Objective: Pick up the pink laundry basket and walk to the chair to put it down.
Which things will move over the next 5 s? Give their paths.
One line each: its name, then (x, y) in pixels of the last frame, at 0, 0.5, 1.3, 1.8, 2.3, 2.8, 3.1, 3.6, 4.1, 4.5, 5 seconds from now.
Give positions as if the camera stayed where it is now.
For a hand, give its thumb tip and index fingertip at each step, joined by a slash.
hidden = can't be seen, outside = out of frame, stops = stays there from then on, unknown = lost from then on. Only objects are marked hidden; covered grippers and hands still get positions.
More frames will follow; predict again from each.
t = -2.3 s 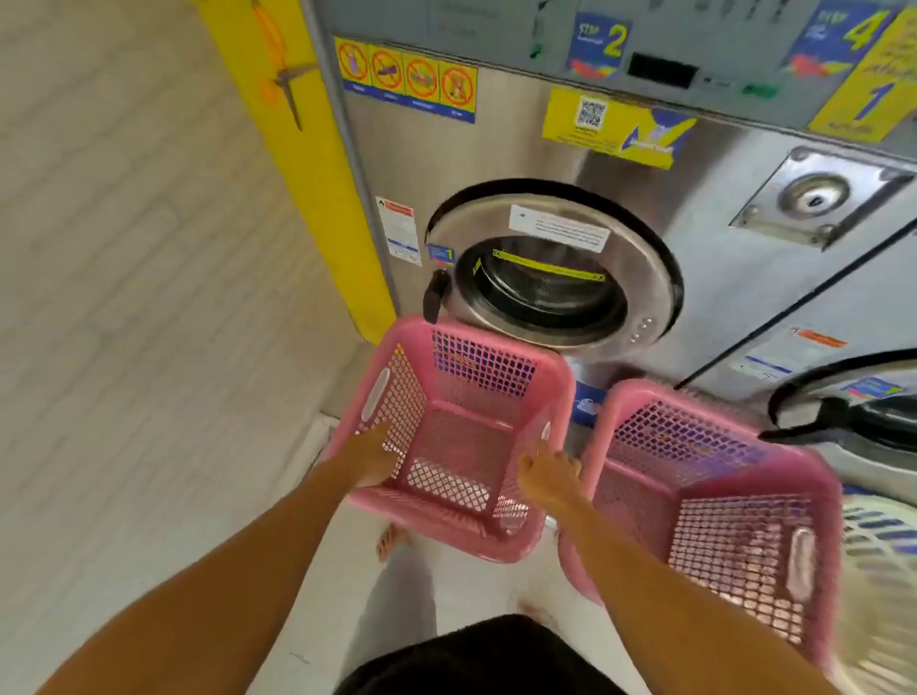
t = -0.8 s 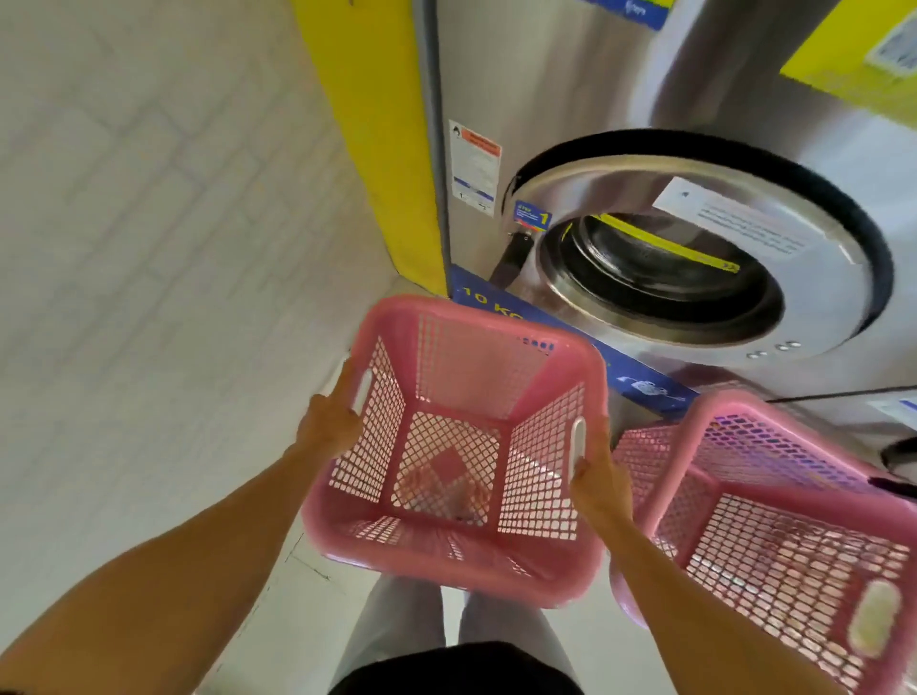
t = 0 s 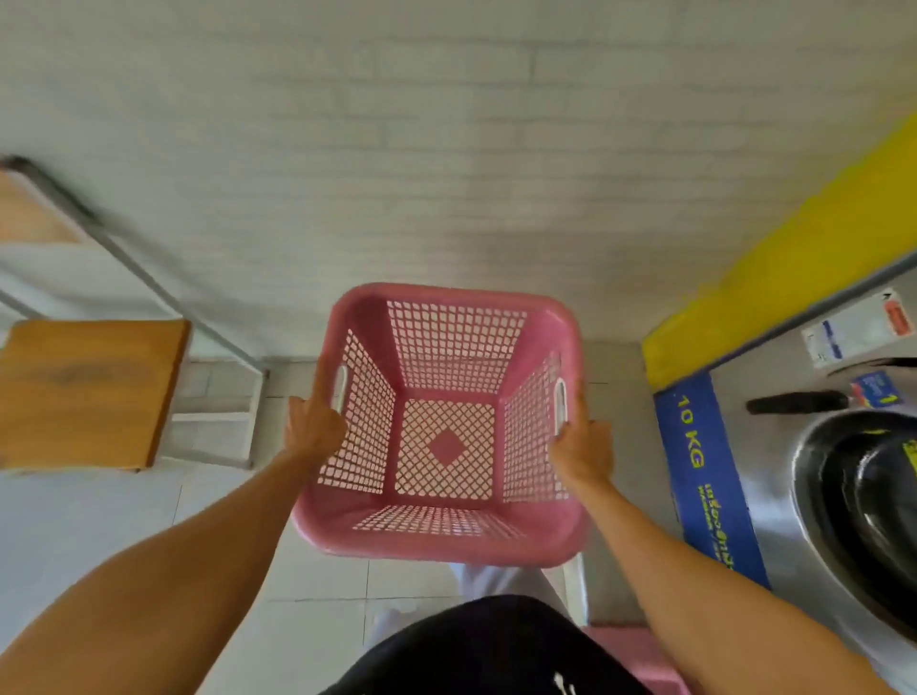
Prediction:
pink laundry basket: (447, 426) (169, 611) outside outside outside outside outside outside outside outside outside
left hand: (332, 412)/(327, 349) outside outside outside outside outside outside outside outside outside outside
right hand: (563, 428)/(582, 372) (295, 484)/(263, 435) outside outside outside outside outside outside outside outside outside

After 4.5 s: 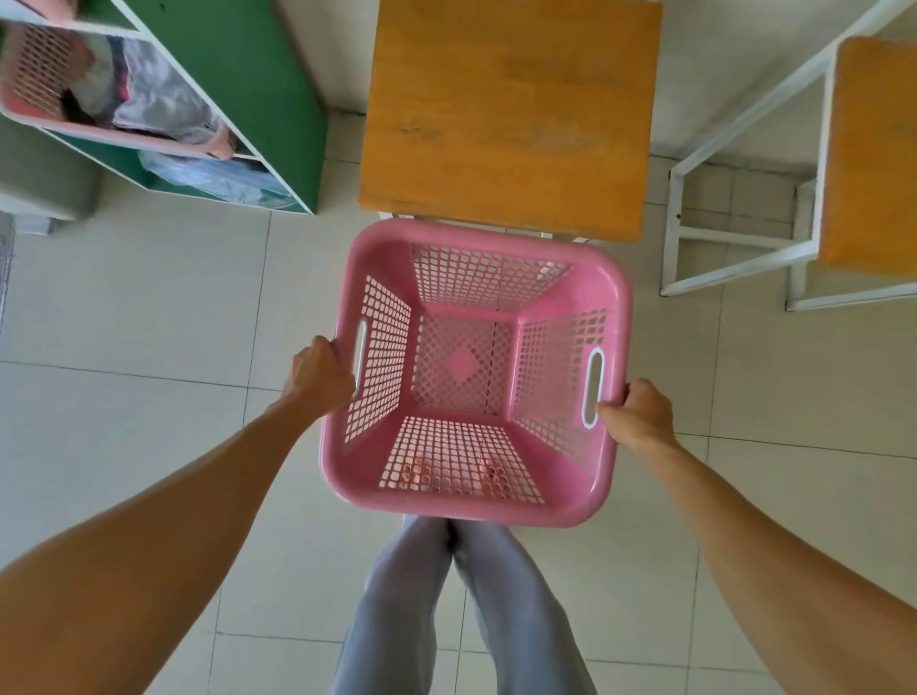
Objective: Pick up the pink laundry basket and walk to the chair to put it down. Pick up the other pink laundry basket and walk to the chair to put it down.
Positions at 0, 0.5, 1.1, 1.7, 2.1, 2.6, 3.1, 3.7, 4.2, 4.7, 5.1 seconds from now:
pink laundry basket: (476, 373) (476, 367) (464, 352) stops
left hand: (343, 374)/(332, 362) (351, 386)/(339, 363) (547, 545)/(570, 473) outside outside outside outside outside outside outside outside
right hand: (605, 408)/(615, 403) (614, 393)/(621, 384) (665, 550)/(672, 516) outside outside outside outside outside outside outside outside

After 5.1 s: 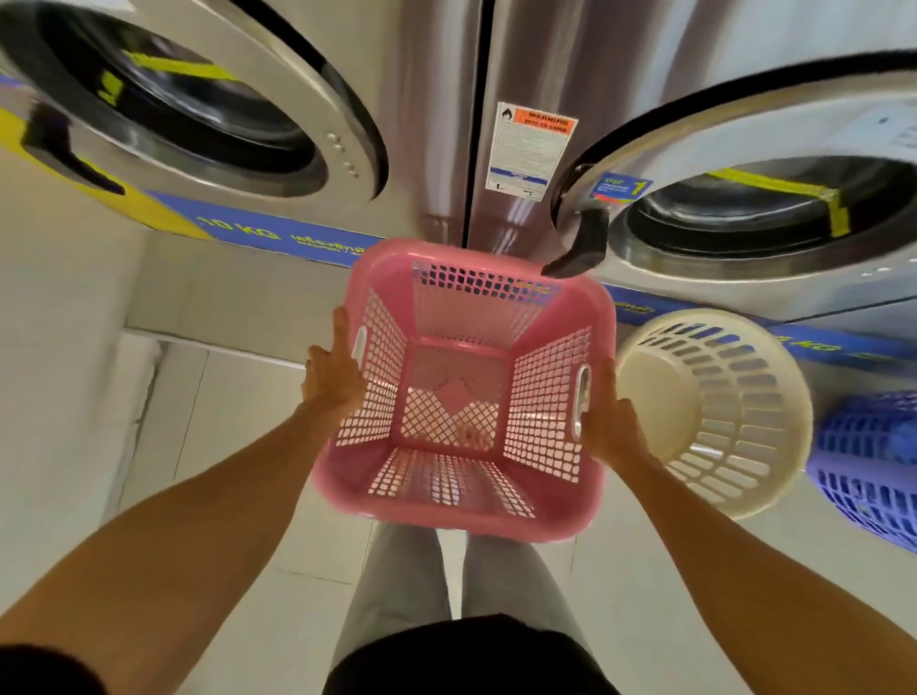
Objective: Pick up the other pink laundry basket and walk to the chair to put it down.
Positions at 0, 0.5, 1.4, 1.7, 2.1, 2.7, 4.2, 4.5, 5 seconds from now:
pink laundry basket: (467, 390) (417, 431) outside outside outside outside outside outside outside
left hand: (353, 371)/(336, 309) (279, 496)/(201, 440) outside outside outside outside outside outside outside
right hand: (580, 419)/(607, 354) (527, 401)/(513, 325) outside outside outside outside outside outside outside

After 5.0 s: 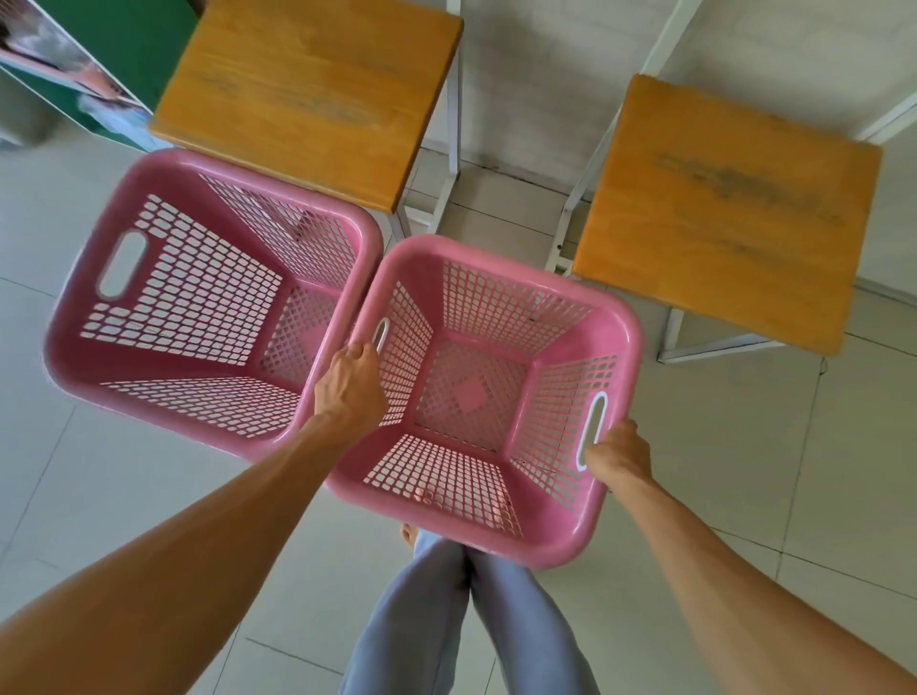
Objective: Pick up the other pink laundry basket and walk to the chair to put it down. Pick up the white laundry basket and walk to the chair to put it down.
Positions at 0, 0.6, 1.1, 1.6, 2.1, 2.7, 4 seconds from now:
pink laundry basket: (483, 398) (468, 383) (482, 358) stops
left hand: (364, 386)/(369, 356) (533, 558)/(546, 533) outside outside outside outside outside
right hand: (601, 459)/(619, 441) (617, 604)/(621, 520) outside outside outside outside outside

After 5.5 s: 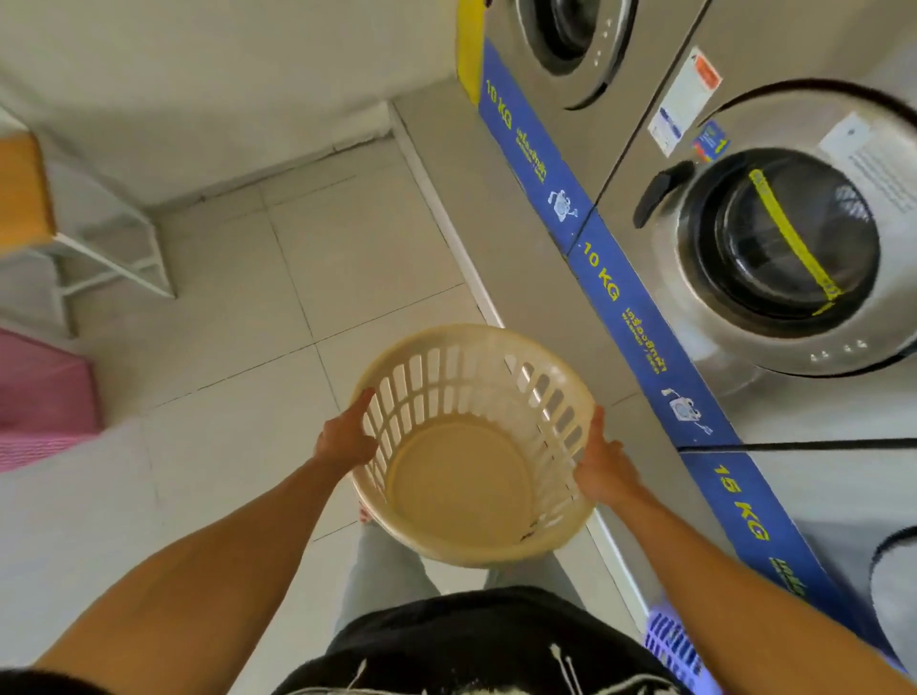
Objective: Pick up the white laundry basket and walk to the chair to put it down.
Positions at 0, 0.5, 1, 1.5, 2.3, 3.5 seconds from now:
round white laundry basket: (474, 444) (316, 418) (178, 394) (114, 352) (81, 329) (141, 349)
left hand: (367, 440)/(370, 385) (154, 467)/(133, 415) outside outside outside (73, 409)/(58, 417)
right hand: (582, 465)/(603, 404) (394, 384)/(390, 324) (229, 325)/(211, 270) (131, 262)/(112, 218) (90, 250)/(71, 228) (153, 290)/(148, 282)

